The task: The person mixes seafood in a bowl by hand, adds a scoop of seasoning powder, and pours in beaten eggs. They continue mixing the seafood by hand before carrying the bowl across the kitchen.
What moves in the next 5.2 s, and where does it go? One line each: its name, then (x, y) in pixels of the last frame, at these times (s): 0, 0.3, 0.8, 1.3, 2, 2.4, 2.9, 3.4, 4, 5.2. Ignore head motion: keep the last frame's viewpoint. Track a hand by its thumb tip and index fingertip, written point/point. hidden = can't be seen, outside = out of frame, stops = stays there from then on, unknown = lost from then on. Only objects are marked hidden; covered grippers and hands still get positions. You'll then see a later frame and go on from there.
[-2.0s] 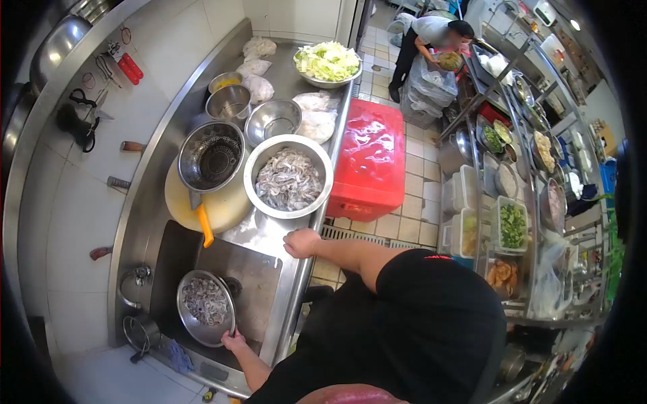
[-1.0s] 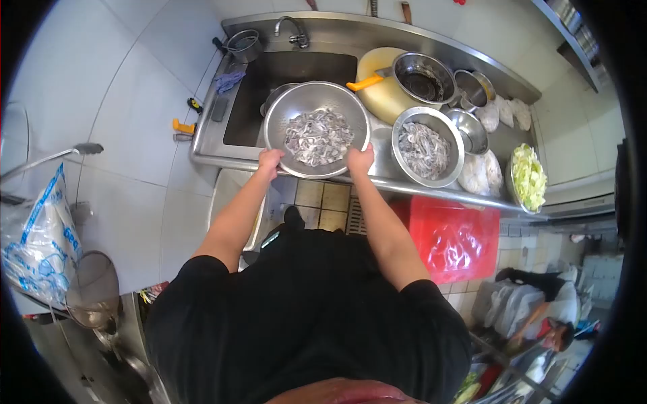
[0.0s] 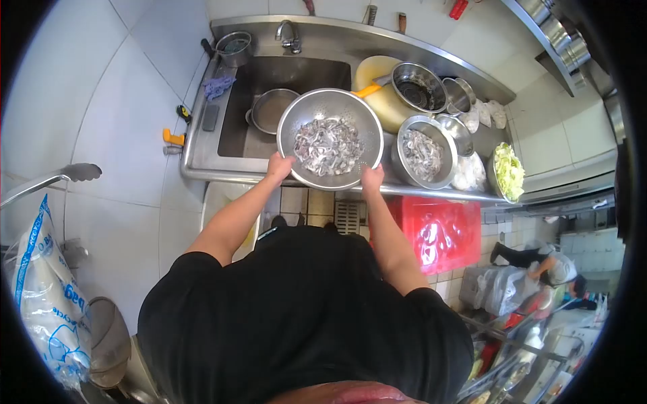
large steel colander bowl: (330, 138) (331, 139) (333, 139) (346, 142) stops
batch of raw squid pieces: (329, 145) (330, 146) (339, 148) (353, 148) (351, 144) (345, 147) (342, 148) (341, 150) (339, 142) (349, 147)
left hand: (294, 159)/(293, 155) (293, 157)/(285, 150) (339, 178)/(327, 138) (348, 151)/(350, 127) (349, 118)/(354, 110) (343, 171)/(358, 160) (335, 148)/(344, 136) (334, 153)/(343, 149) (335, 162)/(340, 157) (314, 158)/(313, 162)
right hand: (364, 165)/(367, 156) (363, 166)/(364, 157) (364, 165)/(363, 157) (375, 167)/(375, 159) (377, 172)/(378, 163) (377, 172)/(379, 163) (376, 170)/(377, 161) (376, 169)/(376, 162) (376, 172)/(376, 163) (377, 166)/(377, 158)

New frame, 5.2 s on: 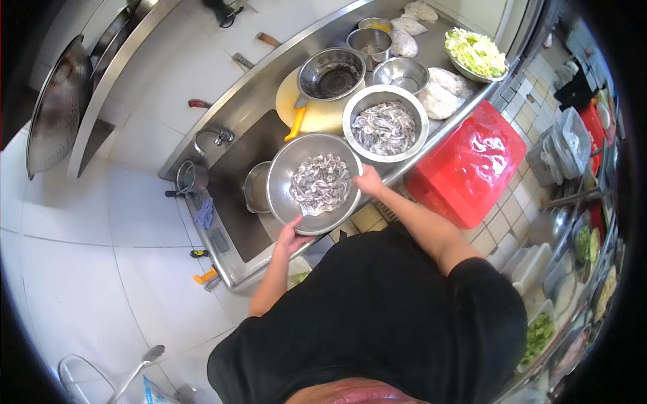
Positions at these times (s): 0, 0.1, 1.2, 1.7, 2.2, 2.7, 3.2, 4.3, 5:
large steel colander bowl: (314, 184) (311, 184) (231, 181) (282, 206) (267, 174) (300, 102) (327, 80) (263, 191) (267, 178)
batch of raw squid pieces: (319, 184) (318, 186) (248, 180) (294, 203) (272, 172) (339, 115) hidden hidden hidden
left hand: (301, 218)/(306, 217) (300, 220)/(306, 217) (244, 220)/(244, 217) (282, 240)/(284, 239) (262, 220)/(261, 215) (284, 137)/(277, 124) (317, 92)/(320, 57) (278, 199)/(276, 203) (295, 197)/(286, 199)
right hand: (353, 178)/(350, 170) (350, 176)/(345, 169) (391, 126)/(397, 131) (391, 125)/(398, 131) (398, 119)/(405, 117) (396, 117)/(410, 104) (388, 123)/(404, 109) (449, 163)/(443, 171) (530, 393)/(523, 402)

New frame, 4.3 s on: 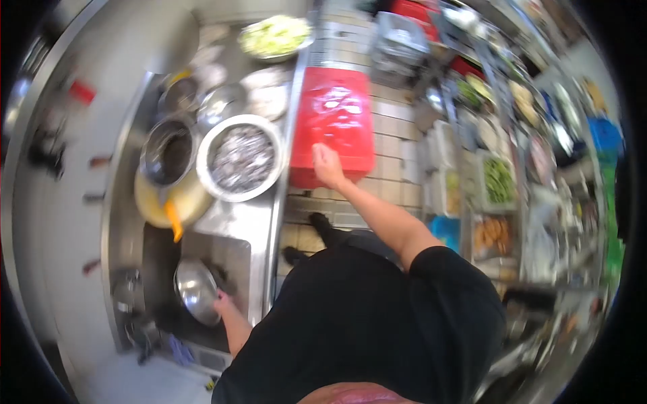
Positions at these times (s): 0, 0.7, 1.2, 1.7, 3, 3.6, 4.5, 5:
large steel colander bowl: (197, 292) (191, 281) (194, 278) (190, 288) stops
steel tin of seasoning powder: hidden (551, 214) (551, 214) (552, 212) (484, 160) (326, 163) (280, 125) (282, 124)
metal seasoning spoon: hidden hidden hidden hidden (489, 164) (321, 159) (229, 121) (272, 130)
left hand: (214, 289)/(215, 293) (225, 277)/(220, 285) (245, 273)/(240, 276) (314, 217)/(314, 219) (476, 165)/(478, 160) (300, 167)/(301, 164) (215, 135)/(216, 128) (263, 143)/(266, 136)
right hand: (316, 146)/(316, 156) (540, 209)/(543, 218) (521, 186)/(523, 188) (544, 205)/(549, 217) (482, 189)/(491, 184) (347, 190)/(355, 174) (294, 148)/(303, 132) (301, 148)/(305, 134)

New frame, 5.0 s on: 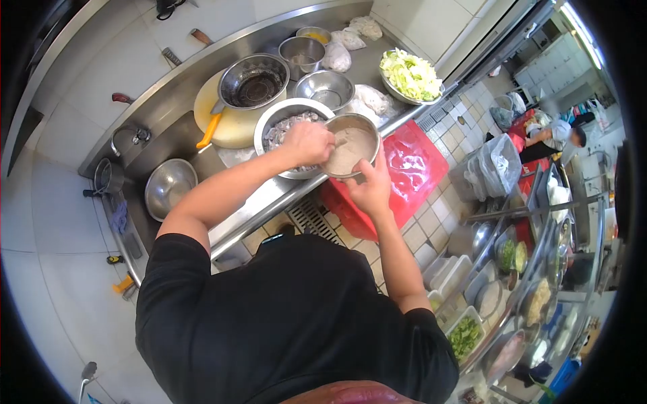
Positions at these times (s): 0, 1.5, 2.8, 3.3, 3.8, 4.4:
steel tin of seasoning powder: (349, 146) (353, 143) (368, 175) (465, 327) (471, 395) hidden
metal seasoning spoon: (339, 143) (292, 107) (358, 177) (466, 320) hidden hidden
left hand: (324, 146)/(331, 143) (279, 108)/(287, 103) (340, 164)/(352, 158) (356, 192)/(361, 192) (389, 262)/(391, 257) (378, 207)/(375, 203)
right hand: (345, 177)/(358, 171) (348, 169)/(361, 166) (353, 199)/(369, 198) (451, 326)/(451, 338) (474, 393)/(467, 398) (480, 386)/(472, 403)

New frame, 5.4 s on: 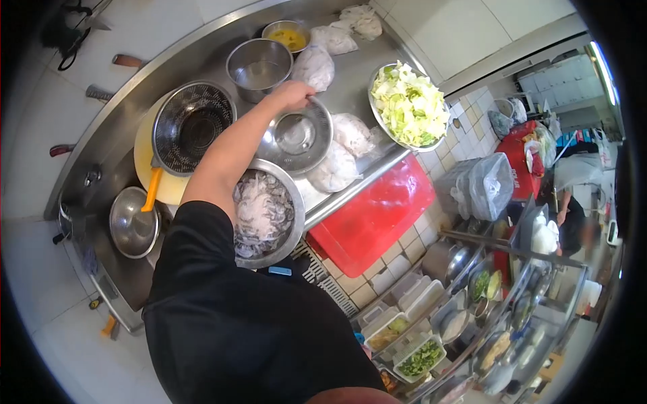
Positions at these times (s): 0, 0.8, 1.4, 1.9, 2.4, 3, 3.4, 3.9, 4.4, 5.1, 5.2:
empty shallow steel bowl: (295, 134) (184, 136) (189, 128) stops
empty cylindrical steel pot: (259, 69) (259, 69) (261, 67) (164, 94) (136, 238) (130, 223) stops
small steel egg bowl: (286, 37) (286, 37) (286, 37) (286, 37) (286, 37) (286, 37) (284, 39) (276, 47) (273, 52) (224, 209) (214, 222)
left hand: (303, 103)/(306, 100) (164, 129)/(147, 121) (272, 90)/(269, 85) (127, 128)/(123, 117) (128, 249)/(115, 243) (141, 115)/(127, 105) (298, 72)/(284, 48) (288, 64)/(273, 63) (282, 82)/(265, 79) (224, 262)/(206, 254) (217, 269)/(201, 261)
right hand: (358, 343)/(357, 342) (369, 319)/(367, 319) (361, 316)/(359, 317) (358, 310)/(357, 311) (364, 297)/(362, 294) (359, 319)/(360, 316) (355, 323)/(352, 327) (321, 346)/(319, 350) (340, 336)/(337, 338) (348, 311)/(351, 308) (336, 289)/(340, 284)

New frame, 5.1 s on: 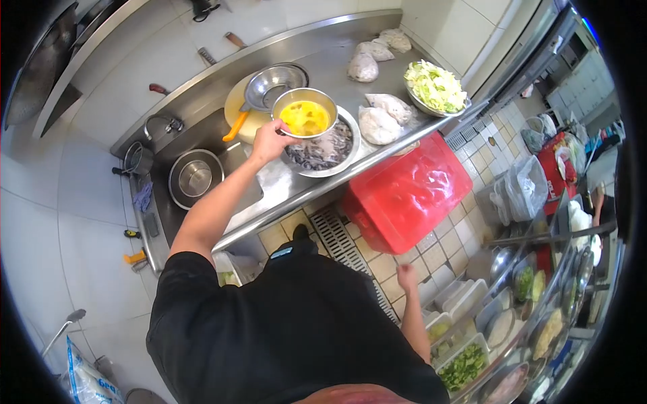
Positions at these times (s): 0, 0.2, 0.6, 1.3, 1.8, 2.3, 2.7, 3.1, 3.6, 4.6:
small steel egg bowl: (304, 113) (294, 124) (298, 124) (295, 126) (291, 117) (293, 106) (295, 108) (223, 106) (192, 176) (202, 161)
left hand: (299, 143)/(286, 136) (290, 153)/(278, 146) (286, 148)/(282, 138) (289, 152)/(283, 144) (275, 145)/(274, 135) (276, 124)/(276, 122) (277, 131)/(278, 128) (230, 133)/(218, 133) (199, 187)/(196, 190) (326, 154)/(331, 137)
right hand: (396, 266)/(398, 267) (386, 215)/(390, 213) (339, 127)/(343, 121) (322, 123)/(320, 119) (337, 121)/(337, 116) (338, 127)/(338, 116) (345, 128)/(345, 114) (345, 128)/(346, 113) (349, 128)/(353, 117) (352, 137)/(361, 128)

